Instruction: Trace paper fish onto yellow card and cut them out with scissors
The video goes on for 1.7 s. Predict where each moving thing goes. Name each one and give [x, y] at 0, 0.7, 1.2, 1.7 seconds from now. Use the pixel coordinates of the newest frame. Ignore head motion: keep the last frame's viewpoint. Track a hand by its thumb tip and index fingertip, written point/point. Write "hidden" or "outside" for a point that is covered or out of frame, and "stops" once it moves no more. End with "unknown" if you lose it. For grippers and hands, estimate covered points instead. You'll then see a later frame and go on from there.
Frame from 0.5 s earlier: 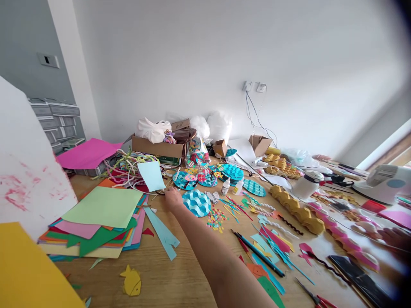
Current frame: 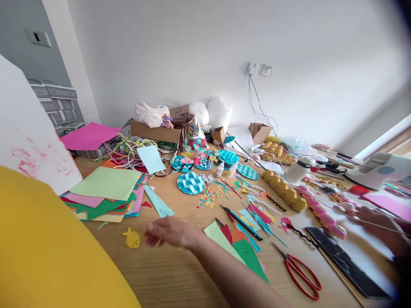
large yellow card sheet: hidden [229, 236] [236, 232] [235, 229]
yellow paper fish cutout: [132, 239] [132, 239] [127, 233] [123, 244]
right hand: [147, 222]/[144, 238] [264, 238]/[260, 230] [266, 240]/[263, 231] [259, 238]/[256, 230]

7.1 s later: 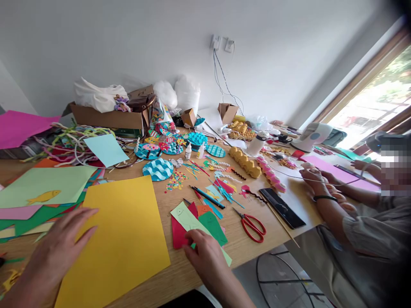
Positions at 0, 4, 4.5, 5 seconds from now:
large yellow card sheet: [119, 240] [125, 232] stops
left hand: [100, 228]/[105, 217] [138, 269]/[148, 252] unknown
right hand: [189, 246]/[183, 241] [179, 162]/[181, 161] stops

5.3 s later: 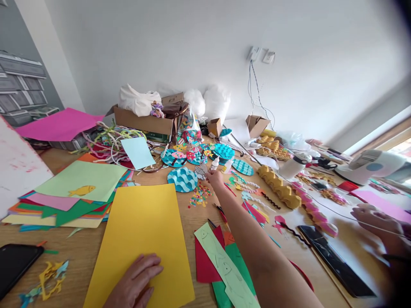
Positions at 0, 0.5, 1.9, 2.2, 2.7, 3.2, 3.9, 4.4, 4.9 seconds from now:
white paper fish template: hidden [210, 173] [115, 307] outside [125, 300] outside outside outside outside
left hand: [150, 284]/[162, 269] [149, 282]/[163, 272] outside/[92, 296] outside/[105, 291] outside/[114, 287] outside outside unknown
right hand: [204, 173]/[206, 172] [206, 171]/[207, 170] [135, 305]/[130, 301] [142, 306]/[135, 307] [147, 287]/[140, 295] [137, 298]/[134, 303] outside [135, 303]/[139, 301] [139, 302]/outside

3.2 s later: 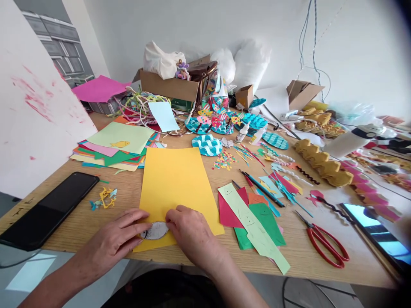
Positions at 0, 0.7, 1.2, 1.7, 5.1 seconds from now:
white paper fish template: [156, 230] [156, 231] [158, 231] [155, 230] [170, 215]
light green card strip with fish outlines: [250, 224] [250, 224] [250, 224] [250, 224] [266, 220]
right hand: [170, 222]/[167, 225] [169, 229]/[166, 229] [167, 228]/[170, 227] [170, 226]/[171, 230] [228, 206]/[220, 200]

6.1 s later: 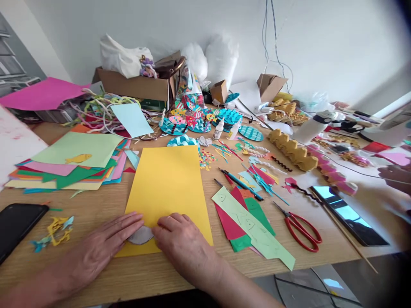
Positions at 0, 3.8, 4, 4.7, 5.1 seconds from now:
white paper fish template: [141, 234] [140, 240] stops
clear pen with black ends: [218, 183] [226, 167] [241, 150] [189, 251] [176, 260]
right hand: [160, 239]/[160, 240] [226, 168]/[225, 169] [237, 157]/[237, 155] [154, 252]/[156, 242] [157, 241]/[146, 234]

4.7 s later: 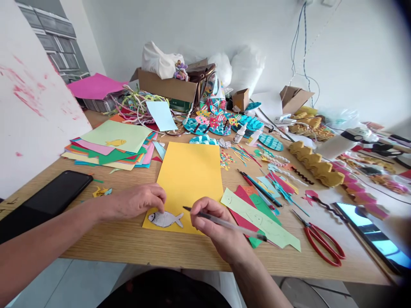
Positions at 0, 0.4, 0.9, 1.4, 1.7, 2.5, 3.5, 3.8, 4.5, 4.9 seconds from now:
clear pen with black ends: [225, 224] [200, 239] [192, 241] [189, 239] [189, 239] [207, 232] [187, 214] [189, 215] [186, 218] [185, 216]
left hand: [161, 203]/[163, 218] [160, 205]/[162, 217] [159, 209]/[162, 217] stops
right hand: [194, 220]/[191, 215] [182, 221]/[173, 213] [178, 220]/[169, 215] [176, 218]/[168, 214] [176, 218]/[168, 213] [176, 216]/[169, 216] [169, 224]/[165, 225] [170, 225]/[165, 226] [170, 228]/[164, 229] [168, 227]/[163, 229]

